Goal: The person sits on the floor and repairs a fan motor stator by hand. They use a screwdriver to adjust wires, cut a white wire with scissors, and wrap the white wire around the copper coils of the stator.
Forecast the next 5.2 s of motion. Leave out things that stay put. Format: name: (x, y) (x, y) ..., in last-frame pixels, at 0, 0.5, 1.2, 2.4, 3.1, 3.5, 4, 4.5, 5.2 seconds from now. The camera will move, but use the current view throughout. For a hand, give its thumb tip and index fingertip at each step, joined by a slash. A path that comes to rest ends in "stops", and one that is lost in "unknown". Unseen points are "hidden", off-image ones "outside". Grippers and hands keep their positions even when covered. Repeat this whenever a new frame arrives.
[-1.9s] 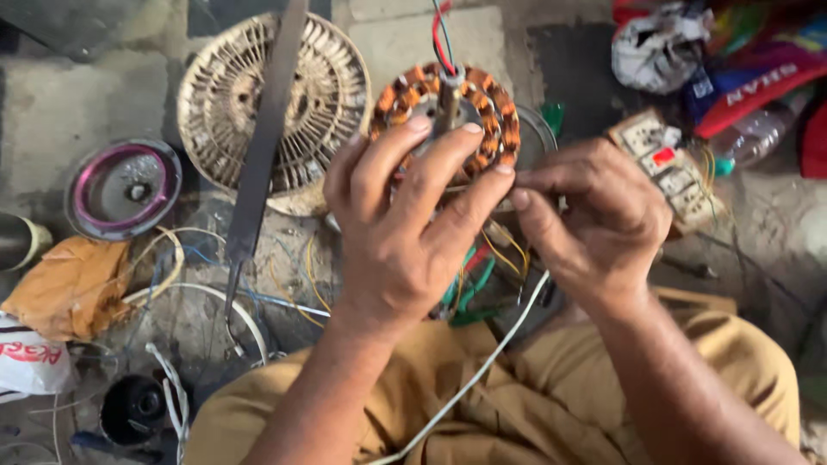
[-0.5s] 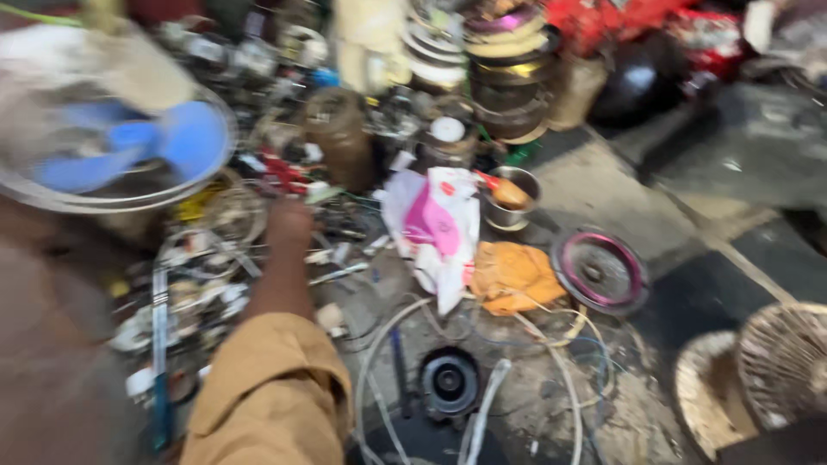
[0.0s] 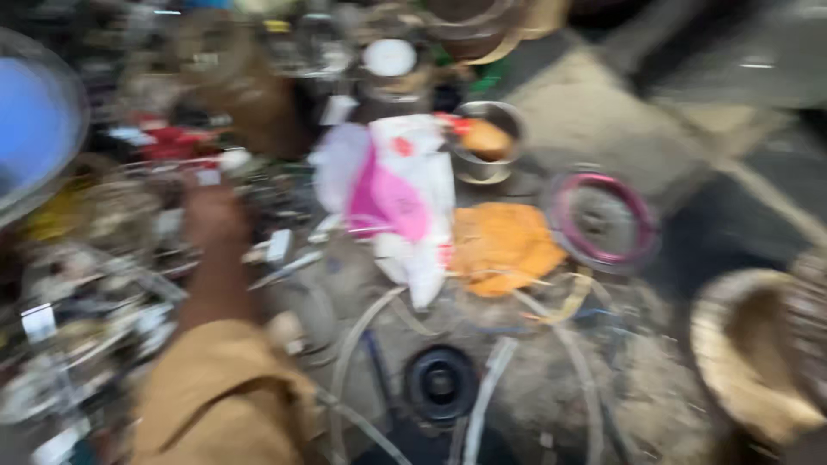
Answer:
red-handled scissors: (174, 143) (194, 171) outside outside outside outside outside outside outside
left hand: (242, 195)/(216, 148) (234, 203)/(225, 177) outside outside outside outside outside outside outside

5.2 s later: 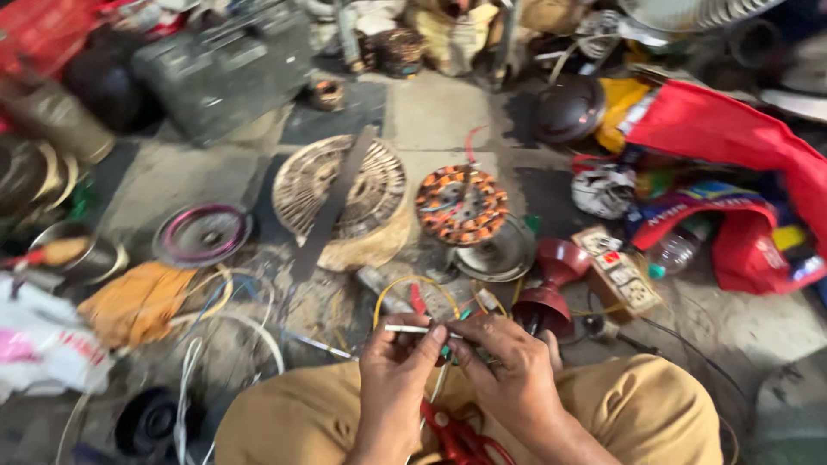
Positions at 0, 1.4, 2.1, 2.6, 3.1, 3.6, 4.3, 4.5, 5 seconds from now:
short white wire piece: (416, 329) (462, 290) (553, 230) hidden hidden hidden (516, 212) (535, 220) (530, 220)
left hand: (439, 331)/(431, 325) (468, 292)/(468, 299) (444, 212)/(438, 208) (472, 210)/(463, 175) (479, 220)/(474, 207) (472, 217)/(478, 201) (473, 223)/(480, 201) stops
right hand: (458, 350)/(457, 328) (493, 311)/(493, 310) (582, 245)/(582, 253) (493, 219)/(480, 190) (503, 212)/(508, 218) (500, 216)/(499, 201) (516, 216)/(521, 203) (515, 217)/(520, 206) (512, 219)/(515, 208)

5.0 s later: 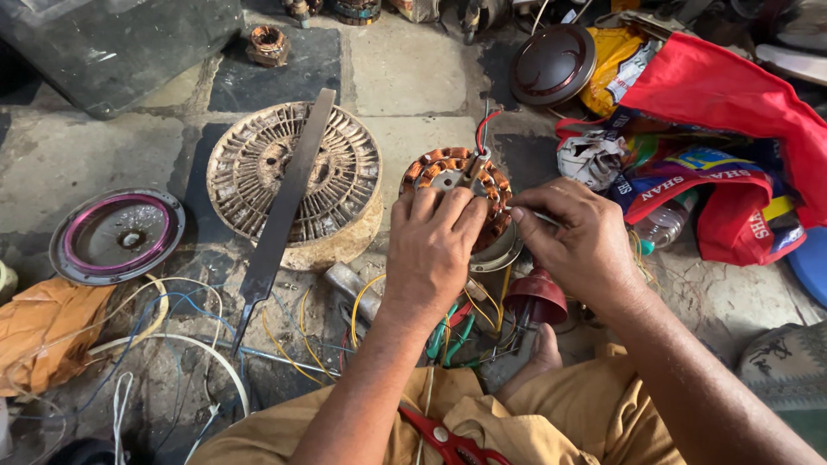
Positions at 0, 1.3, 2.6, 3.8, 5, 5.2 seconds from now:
short white wire piece: (540, 216) (522, 206) (516, 208) (529, 202) (515, 204) (519, 202)
left hand: (474, 226)/(481, 198) (461, 211)/(460, 204) (468, 212)/(469, 204) (470, 214)/(472, 197) (461, 212)/(462, 203) (460, 211)/(460, 204)
right hand: (518, 214)/(520, 200) (498, 213)/(500, 197) (496, 210)/(504, 200) (502, 208)/(503, 193) (489, 211)/(496, 194) (492, 208)/(496, 194)

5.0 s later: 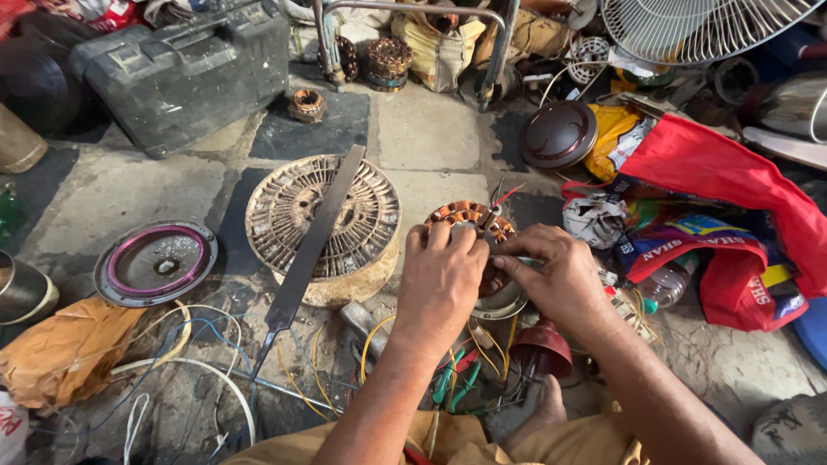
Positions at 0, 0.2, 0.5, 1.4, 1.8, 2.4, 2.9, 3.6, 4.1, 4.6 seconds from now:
short white wire piece: (523, 260) (527, 259) (520, 261) (515, 255) (513, 255) (510, 254) (514, 256) (519, 261) (520, 257) (513, 275)
left hand: (474, 263)/(475, 256) (473, 263)/(473, 256) (474, 260)/(475, 250) (480, 260)/(476, 255) (480, 260)/(475, 252) (483, 263)/(474, 258) (480, 260)/(473, 254) (478, 258)/(474, 252) (477, 259)/(476, 251) (452, 252)/(462, 233)
right hand: (499, 264)/(506, 250) (502, 262)/(506, 250) (502, 264)/(504, 249) (499, 261)/(504, 248) (503, 264)/(508, 247) (502, 261)/(503, 246) (504, 262)/(506, 245) (565, 271)/(565, 260) (558, 268)/(561, 266) (513, 271)/(517, 238)

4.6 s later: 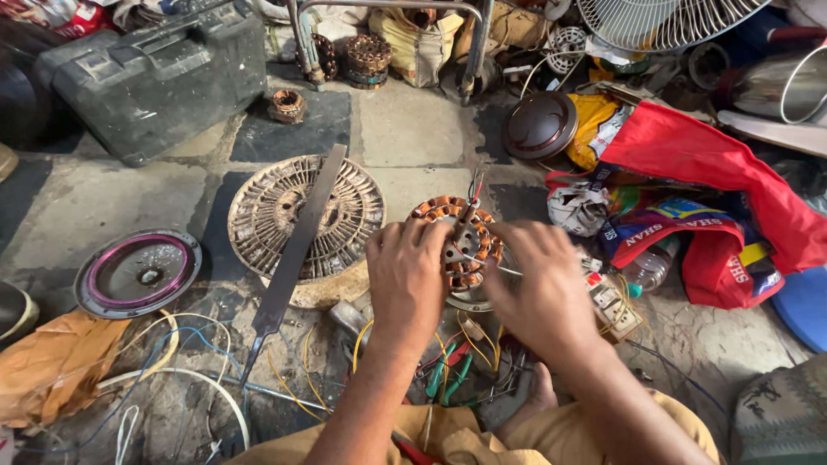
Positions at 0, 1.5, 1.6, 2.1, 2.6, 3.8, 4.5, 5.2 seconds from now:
short white wire piece: (496, 266) (479, 246) (479, 245) (493, 246) (500, 242) (501, 236) hidden hidden
left hand: (436, 246)/(445, 227) (446, 239)/(446, 234) (448, 241)/(446, 235) (451, 239)/(447, 234) (460, 245)/(453, 224) (458, 245)/(449, 225) (467, 257)/(469, 244) (442, 246)/(449, 226)
right hand: (496, 262)/(499, 229) (484, 252)/(486, 240) (488, 254)/(487, 241) (483, 257)/(486, 241) (486, 247)/(493, 231) (547, 241)/(547, 235) (507, 239)/(514, 231) (498, 269)/(491, 248)

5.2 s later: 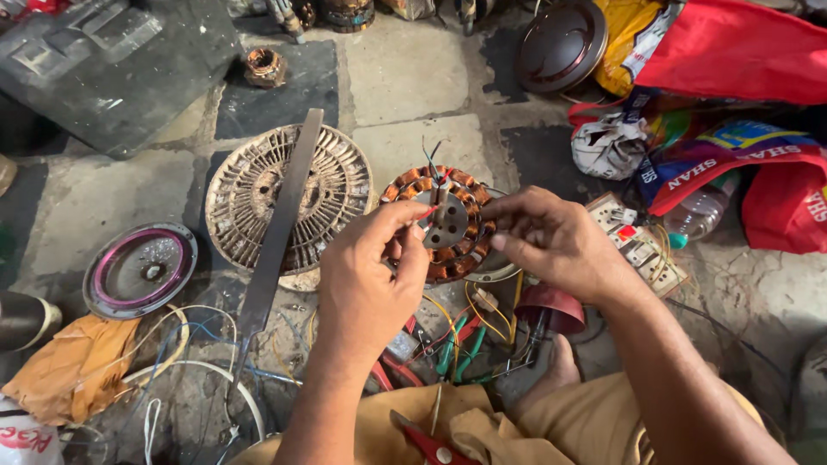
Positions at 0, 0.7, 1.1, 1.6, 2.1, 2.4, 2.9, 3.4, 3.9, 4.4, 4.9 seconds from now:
left hand: (415, 231)/(422, 207) (432, 233)/(429, 219) (430, 230)/(427, 217) (435, 230)/(432, 215) (437, 229)/(434, 214) (463, 241)/(458, 221) (465, 239)/(460, 221) (466, 248)/(462, 223) (469, 248)/(460, 222) (463, 237)/(462, 226) (464, 242)/(464, 221)
right hand: (498, 243)/(490, 217) (476, 279)/(475, 266) (501, 222)/(473, 198) (492, 220)/(470, 195) (488, 225)/(481, 200) (493, 224)/(483, 199) (494, 227)/(496, 210) (497, 219)/(501, 214) (519, 244)/(487, 207) (499, 216)/(509, 226) (506, 241)/(491, 208)

